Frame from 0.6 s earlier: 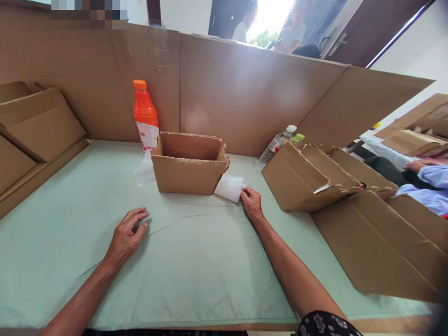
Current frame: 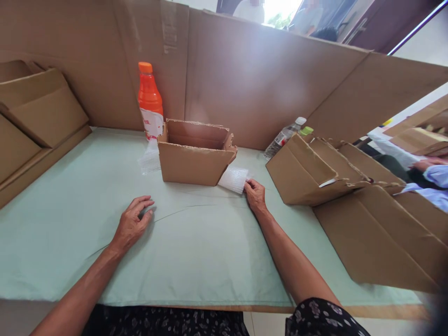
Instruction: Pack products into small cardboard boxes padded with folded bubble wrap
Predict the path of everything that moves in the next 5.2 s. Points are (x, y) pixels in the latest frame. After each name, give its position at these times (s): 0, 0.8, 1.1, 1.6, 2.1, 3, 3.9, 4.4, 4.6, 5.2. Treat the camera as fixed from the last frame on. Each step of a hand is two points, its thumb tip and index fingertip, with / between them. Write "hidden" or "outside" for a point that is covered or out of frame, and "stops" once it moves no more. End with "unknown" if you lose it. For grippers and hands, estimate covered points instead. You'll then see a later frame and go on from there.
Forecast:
cardboard box with red snack packets: (196, 156) (196, 156) (195, 147) (197, 145) (197, 145) (197, 145) (197, 145) (203, 152) (203, 150) (198, 151)
bubble wrap strip: (234, 179) (253, 170) (253, 170) (243, 179) (199, 219) (193, 213) (193, 213) (193, 213) (193, 213) (196, 217)
left hand: (151, 209)/(154, 204) (163, 183)/(155, 172) (173, 165)/(166, 158) (169, 191)/(165, 183) (179, 211)/(178, 200) unknown
right hand: (244, 181)/(243, 187) (246, 179)/(247, 169) (217, 174)/(217, 163) (250, 177)/(248, 175) (239, 204)/(235, 197) (222, 193)/(220, 182) (234, 202)/(234, 203) (237, 200)/(237, 202) (237, 199)/(236, 200) (233, 215)/(226, 202)

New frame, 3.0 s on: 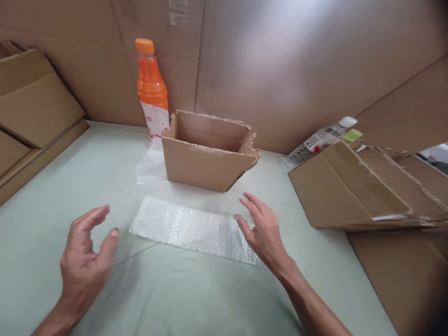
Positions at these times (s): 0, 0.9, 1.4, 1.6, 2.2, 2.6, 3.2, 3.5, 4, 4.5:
cardboard box with red snack packets: (207, 153) (207, 153) (214, 164) (214, 163) (207, 163) stops
bubble wrap strip: (195, 230) (195, 230) (195, 230) (195, 230) (201, 236) (193, 274) (180, 240) (175, 238) (175, 246) (176, 254)
right hand: (235, 216)/(233, 202) (248, 224)/(248, 224) (253, 222)/(252, 224) (253, 222)/(251, 222) (247, 244)/(239, 225) unknown

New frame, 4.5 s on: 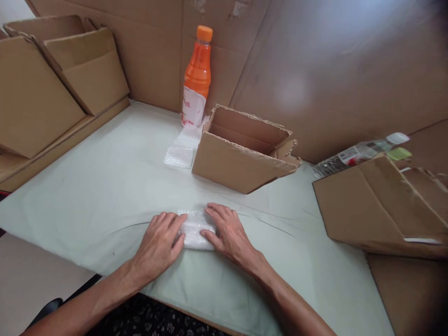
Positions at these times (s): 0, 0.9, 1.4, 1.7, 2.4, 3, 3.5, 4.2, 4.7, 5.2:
cardboard box with red snack packets: (243, 151) (243, 151) (246, 153) (246, 151) (239, 155) (298, 227) (392, 299) outside outside (445, 267)
bubble wrap strip: (195, 231) (270, 179) (329, 226) (374, 263) outside outside outside outside outside hidden
left hand: (180, 232)/(187, 217) (222, 157)/(245, 132) (223, 161)/(243, 147) (222, 162)/(242, 149) (210, 161)/(205, 143) (213, 217)/(207, 193) (273, 251)/(259, 224) outside/(392, 315) outside/(368, 332) (229, 227)/(243, 221)
right hand: (202, 232)/(202, 213) (303, 179)/(302, 170) (257, 147)/(255, 152) (261, 154)/(255, 161) (265, 184)/(268, 174) (311, 299)/(336, 250) outside/(402, 321) outside outside (273, 272)/(269, 257)

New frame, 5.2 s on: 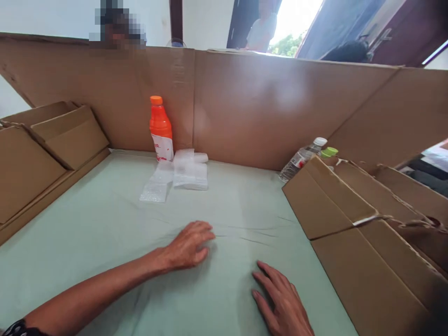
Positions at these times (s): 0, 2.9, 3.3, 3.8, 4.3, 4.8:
cardboard box with white product carton: (27, 173) (162, 235) (162, 233) (172, 201) (179, 207) (171, 208)
bubble wrap strip: (190, 174) (190, 174) (190, 174) (190, 174) (190, 166) (242, 183)
right hand: (255, 289)/(250, 273) (198, 194)/(195, 193) (210, 200)/(207, 201) (211, 192)/(208, 197) (201, 163)/(206, 167) (252, 165)/(253, 167)

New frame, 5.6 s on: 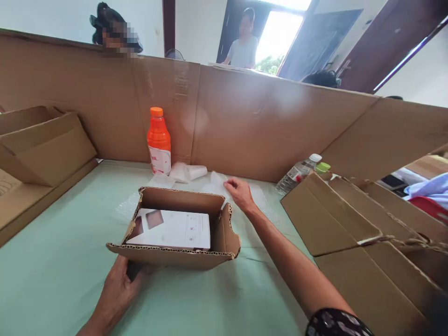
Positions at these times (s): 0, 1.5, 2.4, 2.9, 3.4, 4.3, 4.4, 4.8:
cardboard box with white product carton: (178, 231) (204, 190) stops
bubble wrap strip: (234, 189) (257, 198) outside (205, 288) (195, 287) (203, 293) stops
left hand: (146, 262)/(141, 250) (176, 218)/(167, 204) (243, 305)/(257, 277) unknown
right hand: (222, 183)/(219, 187) (260, 224)/(254, 207) outside (231, 222)/(225, 214) (234, 262)/(224, 258) (213, 330)/(209, 309) outside/(208, 317) (206, 327)/(200, 312)

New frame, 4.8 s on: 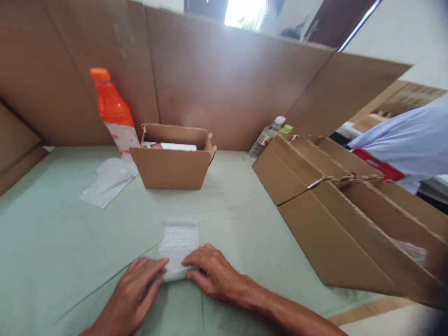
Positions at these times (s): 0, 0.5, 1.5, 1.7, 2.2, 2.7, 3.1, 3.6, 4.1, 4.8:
cardboard box with white product carton: (174, 160) (174, 160) (174, 160) (182, 158) (173, 190) (166, 200) (168, 198) (165, 199) (161, 207) (231, 199)
bubble wrap strip: (178, 250) (179, 238) (182, 245) (181, 247) (185, 257) (223, 194) (205, 193) stops
left hand: (160, 275)/(171, 261) (162, 247)/(168, 235) (167, 217)/(163, 192) (163, 167)/(169, 147) (156, 199)/(164, 200) (132, 224)/(139, 224) (131, 220)/(137, 221) (133, 221)/(138, 220) (129, 251)/(112, 226) (198, 211)/(195, 198)
right hand: (187, 274)/(181, 265) (191, 251)/(187, 240) (188, 244)/(185, 243) (189, 247)/(185, 245) (196, 255)/(188, 251) (234, 184)/(223, 178) (202, 182)/(204, 188) (199, 187)/(195, 189) (220, 225)/(217, 199) (254, 232)/(258, 218)

